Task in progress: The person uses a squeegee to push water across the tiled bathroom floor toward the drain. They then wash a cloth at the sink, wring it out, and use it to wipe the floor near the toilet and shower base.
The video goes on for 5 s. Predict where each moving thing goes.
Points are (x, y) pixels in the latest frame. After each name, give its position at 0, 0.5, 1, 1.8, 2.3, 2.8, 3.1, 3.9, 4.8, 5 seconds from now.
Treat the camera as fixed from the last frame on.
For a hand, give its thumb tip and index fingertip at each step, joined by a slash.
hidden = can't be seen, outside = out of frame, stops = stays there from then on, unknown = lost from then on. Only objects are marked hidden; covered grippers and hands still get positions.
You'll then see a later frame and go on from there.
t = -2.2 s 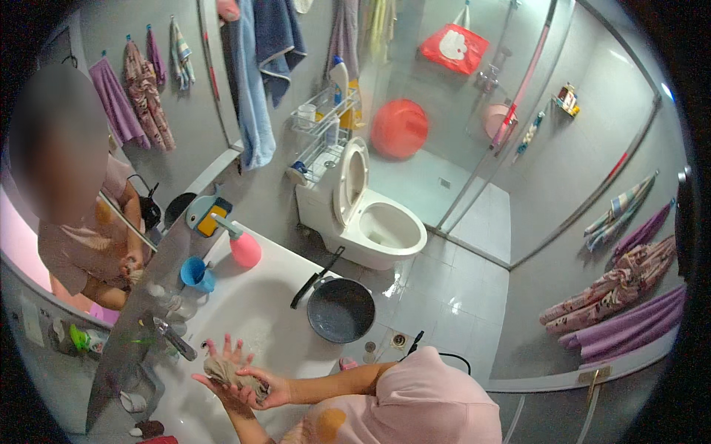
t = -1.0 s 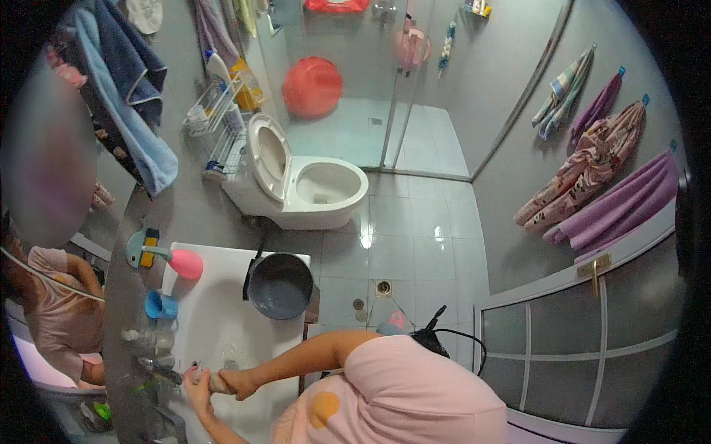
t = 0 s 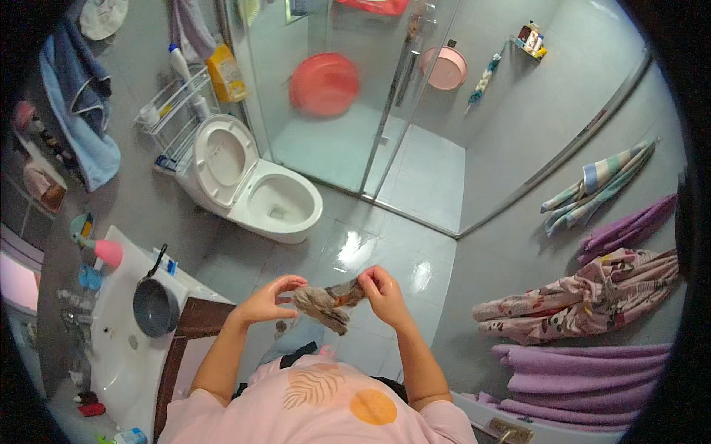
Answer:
brown patterned cloth: (328, 303) (392, 226) (378, 161) (323, 141) (313, 141) (302, 164) (297, 169) (267, 174) (267, 184) (269, 180)
left hand: (296, 313)/(302, 283) (390, 235)/(390, 213) (380, 164)/(381, 162) (302, 142)/(302, 147) (326, 143)/(318, 138) (295, 172)/(295, 167) (292, 171)/(293, 167) (301, 173)/(301, 170) stops
right hand: (362, 279)/(362, 284) (399, 212)/(395, 219) (389, 170)/(391, 171) (339, 123)/(339, 124) (316, 139)/(317, 141) (306, 158)/(307, 156) (296, 158)/(299, 160) (280, 180)/(276, 174) (252, 193)/(245, 192) (252, 188)/(246, 187)

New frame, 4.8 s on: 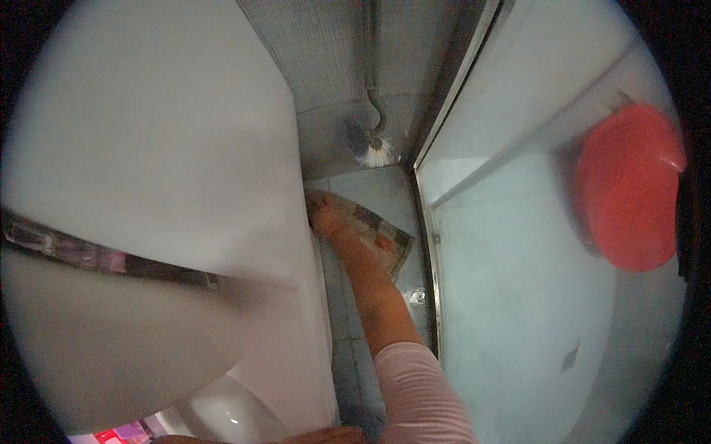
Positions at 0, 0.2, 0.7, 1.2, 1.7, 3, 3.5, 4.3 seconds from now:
brown patterned cloth: (364, 231) (376, 228) (368, 220) (370, 244) (386, 305) (375, 229) (377, 236) (380, 242)
right hand: (314, 217)/(309, 196) (325, 207)/(322, 189) (326, 216)/(322, 196) (326, 242)/(324, 225) (353, 336)/(350, 318) (394, 185)/(399, 168) (393, 182)/(400, 169) (404, 217)/(414, 204)

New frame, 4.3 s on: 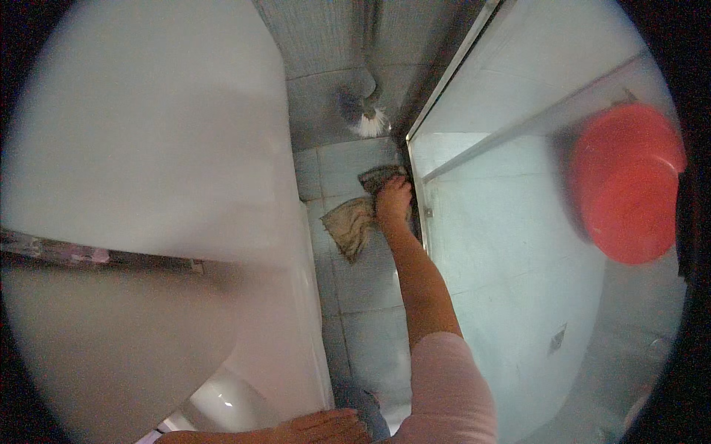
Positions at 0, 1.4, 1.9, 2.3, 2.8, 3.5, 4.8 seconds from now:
brown patterned cloth: (362, 212) (382, 264) (407, 383) (377, 290) (356, 250) (375, 262) (368, 339)
left hand: outside/(362, 441) (348, 419)/(356, 421) (341, 412)/(351, 419) (337, 416)/(350, 424) (347, 423)/(356, 428) stops
right hand: (386, 187)/(396, 174) (383, 285)/(388, 266) (401, 393)/(408, 382) (374, 312)/(375, 293) (335, 268)/(330, 254) (357, 258)/(362, 240) (333, 349)/(331, 337)

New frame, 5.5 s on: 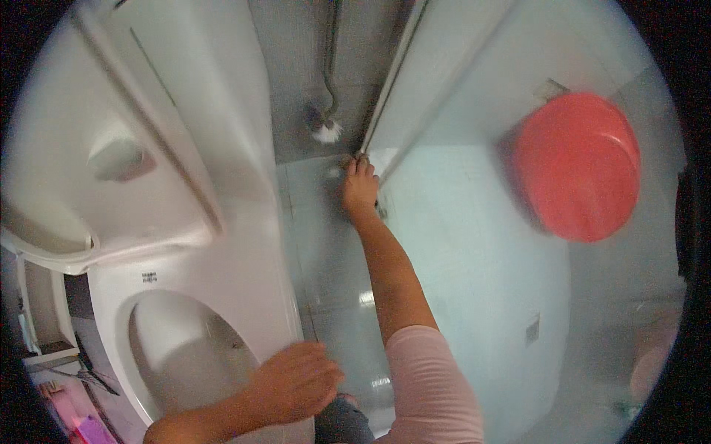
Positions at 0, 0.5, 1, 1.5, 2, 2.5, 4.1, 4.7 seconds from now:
brown patterned cloth: (351, 169) (349, 195) (359, 272) (374, 355) (343, 358) (345, 252) (348, 320) (360, 326)
left hand: (329, 389)/(336, 378) (332, 397)/(338, 384) (326, 377)/(335, 374) (324, 366)/(334, 369) (321, 363)/(331, 366) (322, 371)/(335, 372) (321, 371)/(333, 369) (313, 359)/(323, 350)
right hand: (353, 177)/(360, 161) (358, 165)/(364, 162) (376, 255)/(384, 244) (396, 348)/(400, 340) (369, 335)/(354, 331) (382, 235)/(374, 234) (354, 321)/(348, 312) (380, 338)/(395, 322)

